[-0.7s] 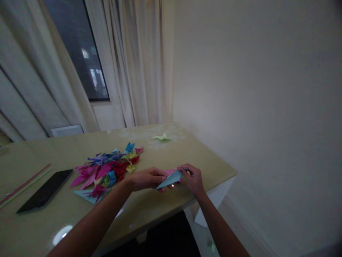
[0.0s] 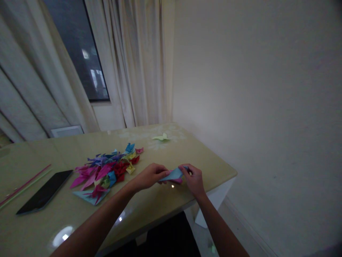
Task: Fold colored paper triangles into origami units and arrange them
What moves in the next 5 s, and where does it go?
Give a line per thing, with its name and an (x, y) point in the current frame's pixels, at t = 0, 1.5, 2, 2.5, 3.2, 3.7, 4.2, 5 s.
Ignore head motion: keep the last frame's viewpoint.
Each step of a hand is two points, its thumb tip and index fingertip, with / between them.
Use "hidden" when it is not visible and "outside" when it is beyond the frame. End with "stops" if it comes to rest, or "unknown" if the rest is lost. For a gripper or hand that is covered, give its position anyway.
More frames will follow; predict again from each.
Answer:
pink folded paper triangle: (89, 180) (89, 180) (87, 178) (75, 172) (146, 150) (169, 162) (168, 170) (155, 193)
left hand: (171, 173)/(170, 179) (159, 175)/(163, 173) (93, 181)/(93, 182) (74, 171)/(73, 174) (151, 162)/(154, 157) (163, 164)/(165, 164) (157, 174)/(160, 165) (85, 194)/(77, 200)
right hand: (180, 166)/(179, 169) (171, 176)/(172, 176) (170, 178)/(171, 172) (173, 172)/(174, 169) (150, 151)/(152, 151) (179, 164)/(176, 163) (180, 169)/(173, 171) (143, 194)/(137, 189)

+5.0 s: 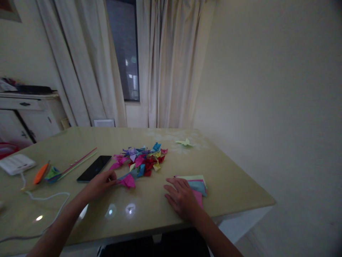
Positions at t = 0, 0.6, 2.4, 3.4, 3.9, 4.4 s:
stack of folded paper triangles: (195, 185) (188, 187) (190, 182) stops
light blue folded paper triangle: (122, 178) (184, 183) (190, 186) stops
black smartphone: (95, 168) (95, 168) hidden (91, 155) (80, 161) (76, 165)
left hand: (121, 179)/(114, 183) (176, 181)/(173, 188) unknown
right hand: (168, 194)/(163, 187) (187, 182)/(186, 178) (190, 190)/(194, 173) stops

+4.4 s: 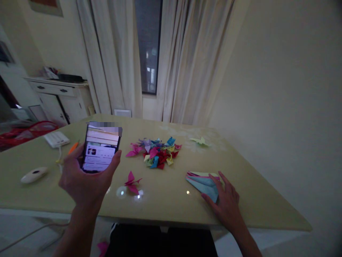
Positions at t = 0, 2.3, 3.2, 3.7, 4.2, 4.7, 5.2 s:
stack of folded paper triangles: (204, 184) (204, 184) (213, 187) (216, 180) (214, 181) (209, 179) (210, 179)
black smartphone: (102, 148) (121, 148) (112, 156) stops
left hand: (115, 153)/(80, 142) (129, 146)/(115, 144) (204, 189)/(202, 183) (216, 189)/(207, 176) (212, 188)/(207, 174) (205, 185)/(201, 170) (140, 179)/(137, 171)
right hand: (205, 191)/(209, 176) (198, 192)/(199, 171) (213, 170)/(205, 174) (220, 167)/(209, 173) (215, 170)/(206, 170) (207, 173)/(204, 171) (178, 172)/(179, 164)

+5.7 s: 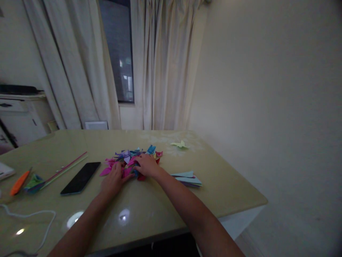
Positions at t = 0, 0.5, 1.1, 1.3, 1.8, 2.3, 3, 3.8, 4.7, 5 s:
magenta origami flower: (126, 172) (115, 164) (112, 163) (117, 167) stops
left hand: (132, 172)/(126, 167) (127, 172)/(126, 166) (124, 171)/(126, 166) (136, 173)/(139, 167) (158, 170)/(157, 168) (151, 169)/(152, 169) (149, 169)/(151, 165) (146, 162)/(146, 162) (149, 162)/(149, 160) (148, 163)/(150, 162)
right hand: (133, 167)/(134, 160) (138, 169)/(141, 163) (149, 167)/(145, 160) (158, 160)/(155, 155) (179, 149)/(174, 150) (152, 162)/(150, 172) (147, 168)/(147, 176) (152, 162)/(153, 161) (155, 159)/(153, 160) (154, 162)/(150, 162)

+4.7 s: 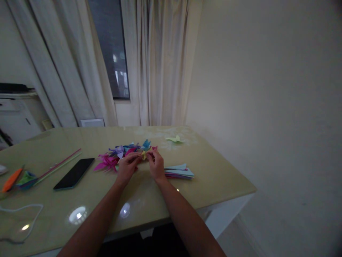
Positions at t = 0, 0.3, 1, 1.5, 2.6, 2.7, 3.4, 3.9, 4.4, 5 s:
small yellow origami piece: (144, 156) (143, 156) (145, 155) (144, 152) (183, 165) stops
small dark red origami piece: hidden hidden hidden hidden (182, 158) (182, 158) (175, 155) (184, 160) (179, 162) (183, 166)
yellow origami piece: hidden hidden hidden hidden (149, 153) (149, 153) (149, 153) (150, 153) (169, 165) (170, 169)
small pink origami piece: (154, 148) (154, 148) (154, 148) (154, 148) (154, 148) (154, 148) (154, 148) (154, 148) (154, 148) (168, 154)
left hand: (141, 156)/(141, 154) (140, 157)/(142, 156) (140, 158)/(144, 157) (139, 154)/(138, 153) (168, 171)/(169, 165) (161, 159)/(160, 156) (171, 155)/(173, 155) (146, 155)/(148, 155) (166, 158)/(165, 157) (164, 157)/(167, 155)
right hand: (147, 154)/(145, 154) (146, 157)/(142, 156) (146, 157)/(141, 156) (150, 152)/(147, 152) (178, 161)/(177, 161) (178, 162)/(176, 162) (177, 154)/(176, 154) (188, 161)/(187, 160) (182, 163)/(182, 163) (184, 166)/(184, 164)

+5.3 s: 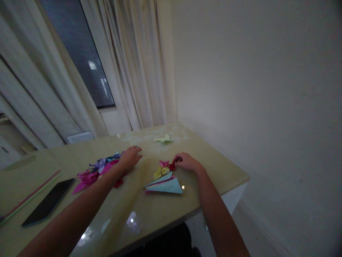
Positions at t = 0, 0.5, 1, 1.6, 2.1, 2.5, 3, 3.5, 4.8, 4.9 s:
small pale green origami piece: hidden (133, 155) (160, 155) (175, 150) (174, 152) (174, 152) (174, 152) (174, 152) hidden hidden
red origami flower: (119, 169) (119, 169) (119, 169) (127, 167) (153, 158) (182, 146) (182, 151) (182, 151) hidden hidden
blue origami piece: (133, 151) (133, 151) (133, 151) (133, 151) (133, 151) (142, 148) (153, 144) (170, 149) stops
lavender origami flower: hidden hidden (117, 157) (117, 157) (117, 157) (117, 157) (117, 157) (117, 157) (147, 142) (150, 145)
left hand: (141, 159)/(143, 154) (135, 150)/(136, 154) (159, 153)/(158, 158) (128, 169)/(129, 168) (161, 152)/(163, 152) (141, 148)/(145, 143) (150, 147)/(153, 147) (139, 154)/(141, 152) (146, 140)/(144, 139) (151, 144)/(149, 143)
right hand: (176, 165)/(173, 164) (176, 157)/(171, 157) (163, 153)/(162, 151) (179, 149)/(177, 148) (165, 151)/(164, 149) (185, 144)/(183, 144) (188, 152)/(186, 150) (186, 150)/(185, 150) (172, 148)/(171, 150) (171, 149)/(170, 150)

